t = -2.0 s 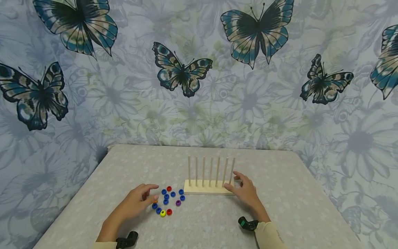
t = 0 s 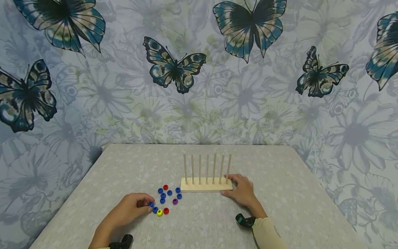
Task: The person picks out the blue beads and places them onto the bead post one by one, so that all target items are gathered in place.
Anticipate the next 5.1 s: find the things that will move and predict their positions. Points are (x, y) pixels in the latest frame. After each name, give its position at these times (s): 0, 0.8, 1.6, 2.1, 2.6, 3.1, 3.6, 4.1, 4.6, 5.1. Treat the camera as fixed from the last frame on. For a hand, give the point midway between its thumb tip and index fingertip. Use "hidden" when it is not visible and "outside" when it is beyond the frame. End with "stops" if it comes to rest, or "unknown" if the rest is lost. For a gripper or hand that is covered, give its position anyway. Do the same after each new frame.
blue bead: (152, 204) (151, 190) (151, 173) (163, 156) (173, 149) (179, 151) (180, 151) (183, 153) stops
left hand: (149, 205) (148, 190) (149, 174) (161, 156) (172, 149) (177, 150) (178, 150) (181, 153) stops

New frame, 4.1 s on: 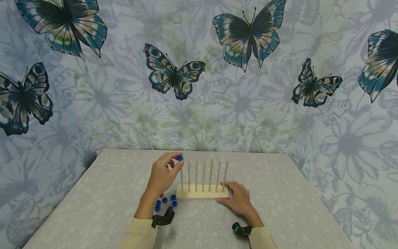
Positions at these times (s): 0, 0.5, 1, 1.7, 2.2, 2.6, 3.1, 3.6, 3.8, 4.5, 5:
blue bead: (180, 158) (181, 160) (181, 160) (181, 160) (182, 189) stops
left hand: (179, 158) (179, 160) (180, 160) (179, 160) (177, 158) (177, 156) (173, 160) (155, 169) (152, 172) (145, 182) (145, 186)

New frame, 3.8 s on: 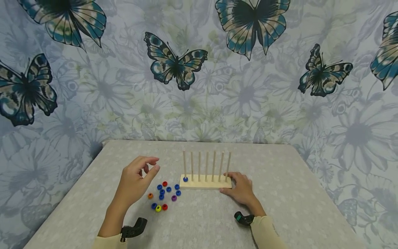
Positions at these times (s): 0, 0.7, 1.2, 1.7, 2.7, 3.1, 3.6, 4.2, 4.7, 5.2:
left hand: (154, 164) (148, 173) (148, 176) (152, 187) (151, 202) (150, 205) stops

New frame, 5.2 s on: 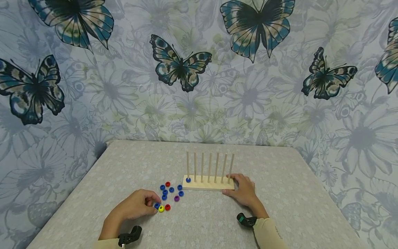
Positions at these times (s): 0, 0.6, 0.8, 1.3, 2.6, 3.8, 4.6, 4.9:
blue bead: (157, 206) (157, 205) (157, 205) (158, 204) (158, 180) (158, 166) (166, 147) (173, 145)
left hand: (154, 208) (155, 208) (154, 208) (154, 205) (156, 180) (156, 166) (163, 147) (171, 145)

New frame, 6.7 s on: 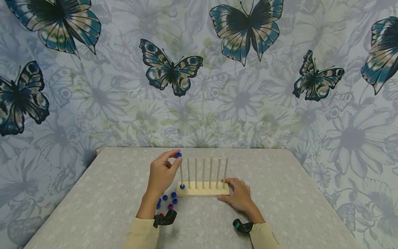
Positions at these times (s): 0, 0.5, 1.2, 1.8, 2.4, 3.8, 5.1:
blue bead: (178, 155) (179, 155) (180, 157) (180, 158) (180, 158) (181, 185) (181, 185)
left hand: (176, 154) (177, 155) (178, 156) (178, 157) (178, 158) (168, 156) (144, 173)

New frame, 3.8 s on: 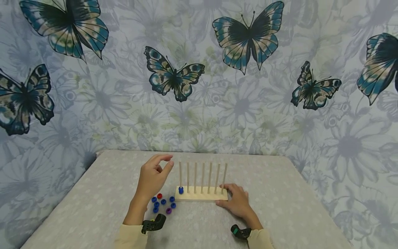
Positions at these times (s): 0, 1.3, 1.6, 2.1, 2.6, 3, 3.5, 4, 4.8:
left hand: (168, 159) (144, 175) (145, 179) (145, 183) (145, 186) (146, 188) (147, 190) (148, 192) (149, 196)

